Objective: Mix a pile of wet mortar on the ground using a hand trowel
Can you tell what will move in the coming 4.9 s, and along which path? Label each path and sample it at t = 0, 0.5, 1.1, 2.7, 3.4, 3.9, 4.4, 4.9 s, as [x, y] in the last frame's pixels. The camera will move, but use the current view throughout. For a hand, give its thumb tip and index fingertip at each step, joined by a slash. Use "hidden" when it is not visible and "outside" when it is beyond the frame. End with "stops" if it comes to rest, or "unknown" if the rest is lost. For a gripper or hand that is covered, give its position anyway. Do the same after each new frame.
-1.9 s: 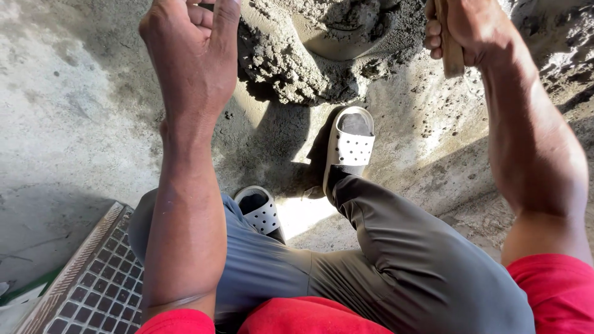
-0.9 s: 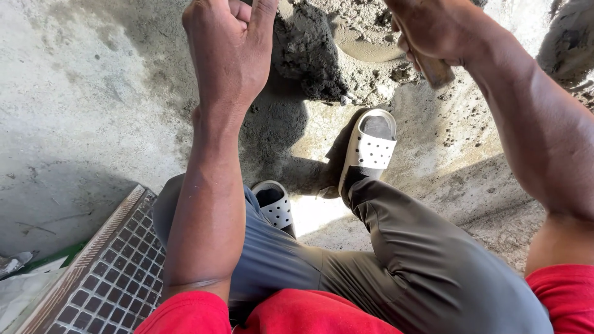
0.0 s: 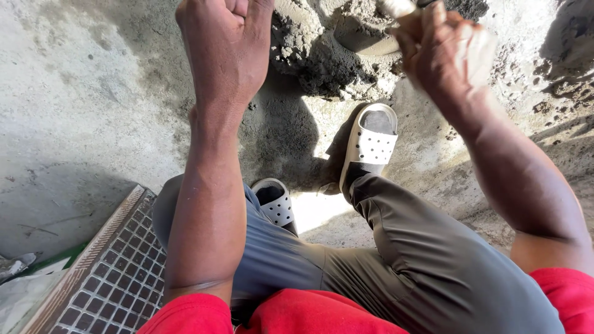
wooden-handled hand trowel: [397, 7] [411, 59] [469, 15] [440, 55] [457, 10] outside [422, 13] [451, 15]
left hand: outside/[245, 33] outside/[243, 33] outside/[243, 32] outside/[252, 44] outside/[242, 32] outside/[249, 23] unknown
right hand: [407, 22]/[418, 30] [429, 81]/[453, 93] [458, 25]/[480, 47] [451, 62]/[488, 42] [468, 38]/[462, 65] outside/[429, 35] [435, 48]/[446, 77] [455, 50]/[438, 80]

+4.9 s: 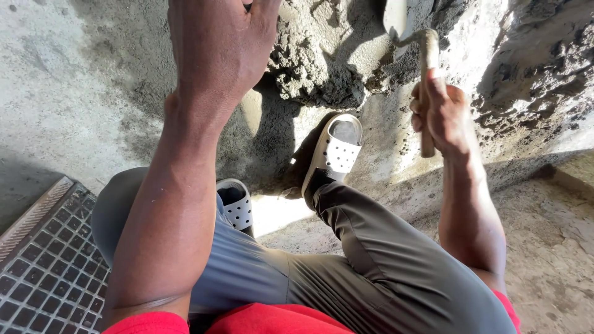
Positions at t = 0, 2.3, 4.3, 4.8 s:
wooden-handled hand trowel: [428, 45] hidden hidden [376, 35]
left hand: outside/[262, 4] outside/[260, 10] outside outside
right hand: [429, 75]/[412, 100] outside/[481, 2] unknown

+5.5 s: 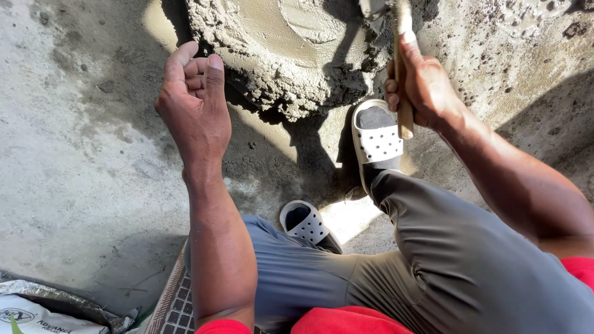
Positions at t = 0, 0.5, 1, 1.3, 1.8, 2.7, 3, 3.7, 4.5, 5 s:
wooden-handled hand trowel: [402, 28] [402, 62] [356, 67] [433, 31] [414, 34] [368, 37] [374, 22] [350, 16] [280, 54] [392, 4]
left hand: [216, 60]/[194, 45] [215, 59]/[195, 46] [212, 61]/[194, 48] [211, 63]/[190, 49] [209, 62]/[189, 50] [208, 65]/[190, 51] [202, 67]/[187, 52] [208, 71]/[191, 58] [209, 74]/[193, 62] [206, 76]/[191, 68]
right hand: [406, 41]/[393, 71] [412, 84]/[388, 108] [381, 97]/[387, 93] [461, 39]/[481, 16] [448, 24]/[444, 13] [371, 44]/[409, 22] [387, 42]/[405, 50] [358, 43]/[380, 40] [292, 77]/[309, 76] [388, 17]/[411, 29]

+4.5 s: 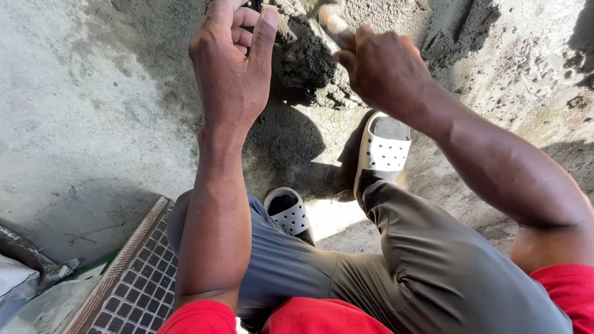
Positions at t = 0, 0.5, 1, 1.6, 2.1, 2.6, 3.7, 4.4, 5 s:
wooden-handled hand trowel: [334, 22] [470, 12] [392, 62] [443, 71] [452, 40] [565, 6] [405, 45] [366, 79] [372, 52]
left hand: [273, 15]/outside [268, 17]/outside [261, 16]/outside [256, 15]/[242, 3] [256, 17]/outside [259, 19]/outside [256, 17]/[246, 22] [258, 22]/[249, 28] [257, 21]/[248, 19]
right hand: [340, 53]/[354, 57] [461, 23]/[476, 45] [406, 82]/[434, 83] [463, 78]/[484, 69] [466, 35]/[499, 22] outside [417, 52]/[437, 56] [381, 108]/[389, 107] [386, 70]/[395, 73]

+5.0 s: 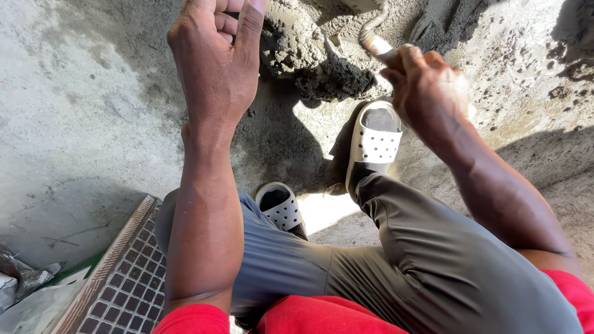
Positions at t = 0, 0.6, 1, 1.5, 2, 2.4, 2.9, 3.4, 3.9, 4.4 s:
wooden-handled hand trowel: [373, 42] [404, 78] [393, 64] [471, 14] [448, 68] [440, 59] [464, 37] [435, 62] [423, 47] [509, 27]
left hand: outside [263, 0]/[254, 4] outside/[254, 4] [263, 4]/[251, 11] [259, 1]/[248, 11] [260, 4]/[249, 10] [262, 5]/[251, 11] [254, 4]/[244, 11] [253, 3]/[242, 12] outside/[236, 10]
right hand: [386, 61]/[395, 65] [431, 91]/[439, 84] [416, 74]/[426, 68] [484, 15]/[494, 21] [476, 71]/[492, 59] [461, 57]/[478, 44] [492, 34]/[501, 24] [461, 59]/[477, 54] [441, 42]/[461, 38] [492, 43]/[493, 58]

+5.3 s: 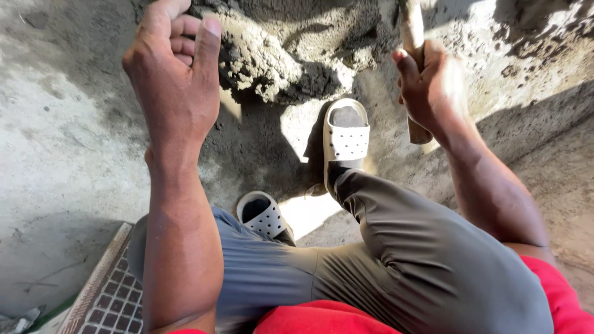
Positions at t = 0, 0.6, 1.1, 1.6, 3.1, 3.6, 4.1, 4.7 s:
wooden-handled hand trowel: [412, 28] [375, 51] [369, 55] outside hidden hidden hidden outside
left hand: [215, 21]/outside [212, 17]/[191, 3] [212, 21]/outside [207, 28]/[183, 7] [210, 40]/[194, 34] [211, 51]/[186, 29] [211, 47]/[186, 26] [210, 44]/[185, 22]
right hand: [395, 53]/[406, 68] [363, 83]/[370, 103] [355, 80]/[359, 89] outside/[443, 10] outside unknown

